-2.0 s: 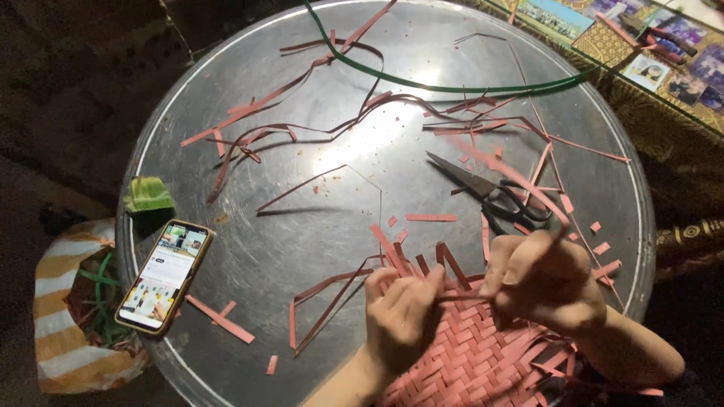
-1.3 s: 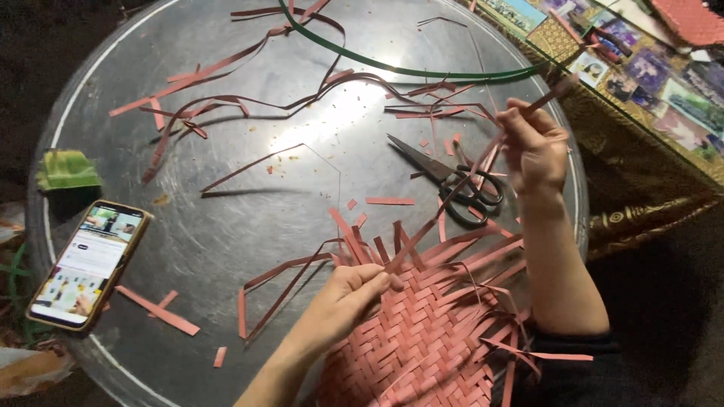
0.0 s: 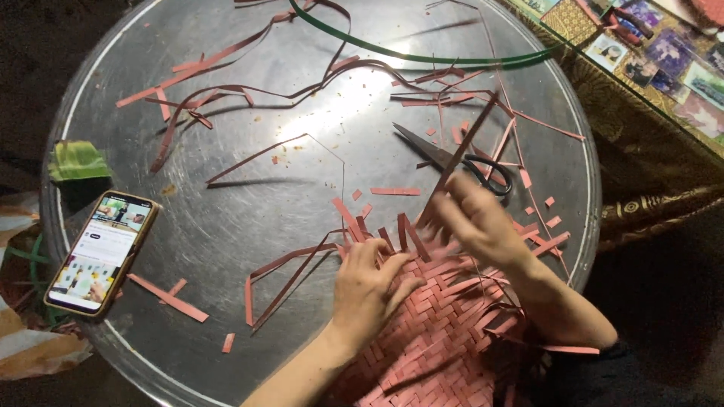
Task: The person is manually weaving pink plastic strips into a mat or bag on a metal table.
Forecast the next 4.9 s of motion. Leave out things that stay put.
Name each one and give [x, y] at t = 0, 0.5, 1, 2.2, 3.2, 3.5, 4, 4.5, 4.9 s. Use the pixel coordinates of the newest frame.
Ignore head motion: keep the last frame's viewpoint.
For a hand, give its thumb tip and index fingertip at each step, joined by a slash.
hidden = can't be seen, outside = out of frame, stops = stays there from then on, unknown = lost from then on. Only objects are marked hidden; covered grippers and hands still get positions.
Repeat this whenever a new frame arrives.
pink woven plastic-strip bag: [428, 333] [430, 339] [433, 333] [431, 331] [440, 325] [435, 328] [419, 331] [420, 339] [422, 339]
left hand: [422, 281]/[405, 258] [425, 298]/[405, 259] [430, 293]/[410, 266] [428, 293]/[408, 255] [424, 288]/[411, 249] [394, 291]/[401, 272] [350, 262]/[363, 252] [367, 287]/[358, 280] [378, 290]/[368, 294]
right hand: [435, 197]/[433, 210] [424, 210]/[420, 199] [420, 237]/[421, 240] [420, 240]/[419, 250] [414, 235]/[416, 225] [410, 265]/[403, 261] [401, 272]/[373, 273] [396, 277]/[369, 275] [396, 291]/[366, 275]

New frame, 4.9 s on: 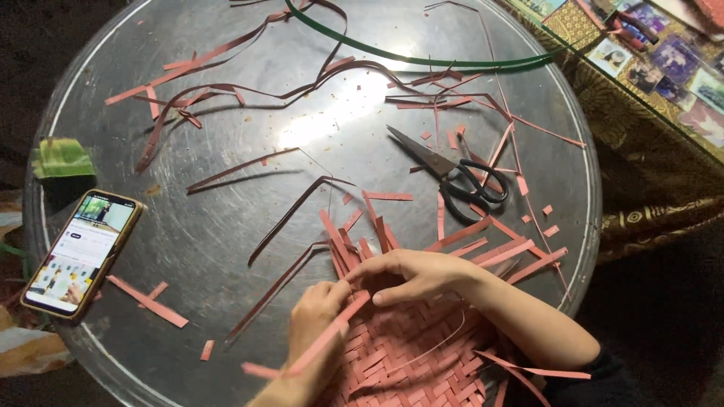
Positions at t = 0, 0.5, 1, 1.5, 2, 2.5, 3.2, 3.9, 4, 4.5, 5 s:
pink woven plastic-strip bag: [402, 353] [398, 354] [403, 363] [407, 360] [406, 358] [405, 363] [401, 368] stops
left hand: [359, 299]/[349, 302] [342, 291]/[340, 283] [351, 298]/[349, 281] [373, 310]/[374, 282] [377, 295]/[371, 268] [371, 303]/[356, 274] [349, 301]/[352, 303] [366, 310]/[358, 303] [369, 309]/[360, 300] [374, 324]/[355, 293] [376, 325]/[356, 295]
right hand: [373, 302]/[345, 284] [369, 310]/[389, 293] [366, 295]/[382, 300] [379, 288]/[366, 268] [382, 268]/[361, 252] [373, 284]/[352, 264] [379, 283]/[357, 285] [386, 292]/[378, 271] [396, 289]/[374, 280] [390, 317]/[367, 275] [389, 321]/[368, 283]

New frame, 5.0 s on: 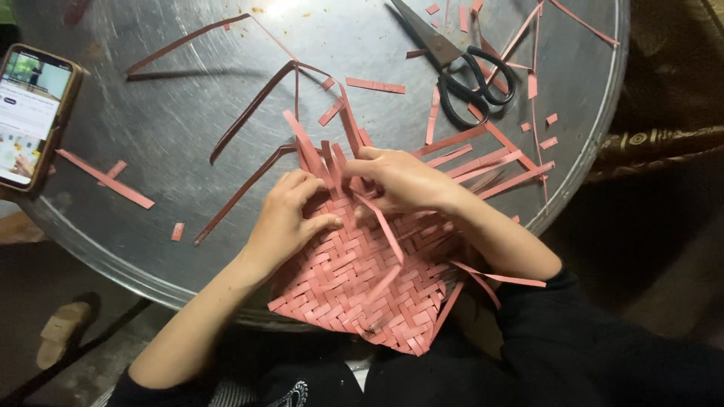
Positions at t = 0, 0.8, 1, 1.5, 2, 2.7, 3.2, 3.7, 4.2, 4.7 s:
pink woven plastic-strip bag: [364, 266] [381, 270] [375, 268] [371, 267] [373, 270] [374, 273] stops
left hand: [344, 225]/[325, 193] [355, 192]/[353, 181] [354, 182]/[359, 171] [350, 187]/[357, 171] [354, 193]/[363, 176] [354, 180]/[355, 180] [363, 191]/[361, 183] [365, 189]/[360, 170] [366, 192]/[369, 179] [366, 195]/[366, 172]
right hand: [358, 222]/[340, 182] [366, 197]/[369, 193] [375, 170]/[365, 158] [364, 183]/[362, 166] [374, 183]/[370, 187] [365, 191]/[370, 195] [388, 185]/[389, 170] [406, 177]/[401, 174] [400, 189]/[391, 185] [388, 191]/[390, 182]

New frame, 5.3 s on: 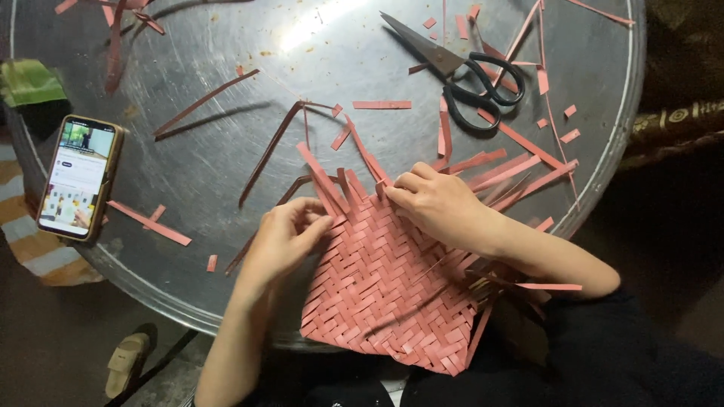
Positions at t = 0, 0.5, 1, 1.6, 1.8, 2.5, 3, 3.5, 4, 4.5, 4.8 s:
pink woven plastic-strip bag: [394, 285] [395, 284] [397, 280] [404, 283] [404, 284] [410, 282] [408, 283] [406, 282] [407, 278] [414, 275] [415, 275]
left hand: [331, 222]/[330, 208] [348, 223]/[342, 214] [346, 215]/[340, 207] [348, 217]/[337, 206] [352, 218]/[338, 202] [348, 221]/[357, 212] [350, 209]/[335, 185] [352, 210]/[356, 196] [375, 203]/[367, 190] [363, 203]/[348, 196] [363, 204]/[340, 191]
right hand: [402, 211]/[395, 197] [411, 208]/[403, 201] [391, 202]/[399, 196] [379, 217]/[372, 204] [379, 214]/[362, 205] [362, 210]/[368, 212] [365, 205]/[368, 201] [378, 208]/[363, 165] [389, 202]/[358, 173] [386, 200]/[377, 189] [386, 201]/[372, 191]

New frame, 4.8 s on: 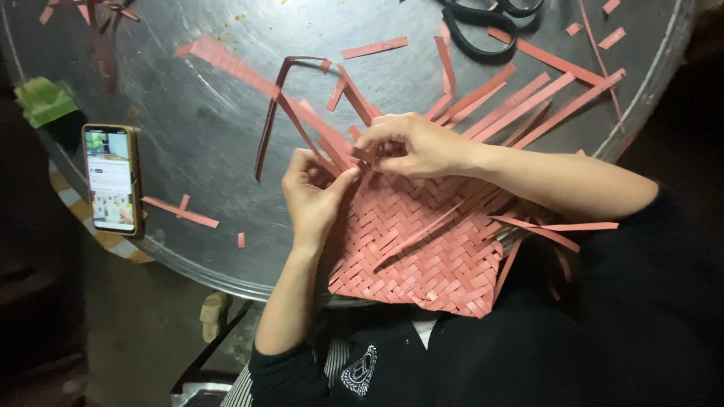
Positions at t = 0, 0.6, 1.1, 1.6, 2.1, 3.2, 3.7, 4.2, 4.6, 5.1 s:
left hand: [357, 170]/[331, 161] [368, 172]/[355, 169] [372, 171]/[351, 178] [368, 167]/[351, 166] [368, 167]/[348, 181] [357, 171]/[354, 156] [372, 185]/[386, 159] [385, 154]/[377, 141] [366, 147]/[377, 146] [366, 157]/[374, 147]
right hand: [378, 165]/[359, 158] [416, 165]/[359, 159] [378, 136]/[406, 116] [380, 144]/[409, 147] [377, 146]/[408, 131] [378, 144]/[404, 124] [383, 143]/[405, 122] [380, 162]/[395, 158] [389, 120]/[389, 106] [379, 118]/[373, 109]

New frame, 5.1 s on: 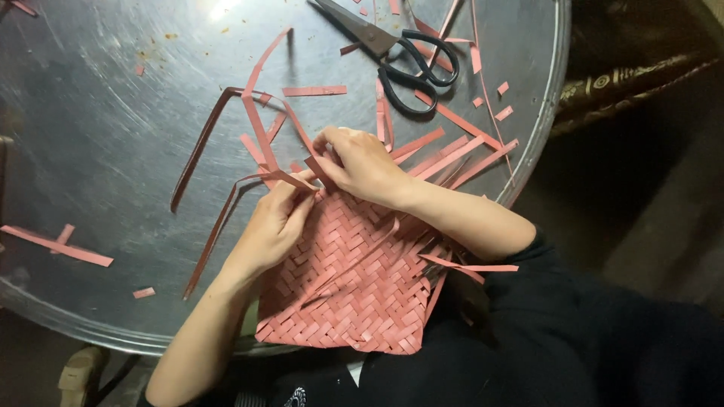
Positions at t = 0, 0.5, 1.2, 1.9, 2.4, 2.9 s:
pink woven plastic-strip bag: [348, 271] [346, 270] [349, 287] [356, 271] [354, 274] [350, 276]
left hand: [310, 198]/[319, 188] [302, 207]/[321, 190] [319, 194]/[318, 192] [321, 201]/[318, 190] [319, 201]/[315, 189] [302, 172]/[299, 177]
right hand: [323, 160]/[317, 151] [319, 156]/[319, 140] [358, 208]/[347, 217] [357, 179]/[350, 164] [349, 185]/[347, 182] [322, 183]/[347, 169]

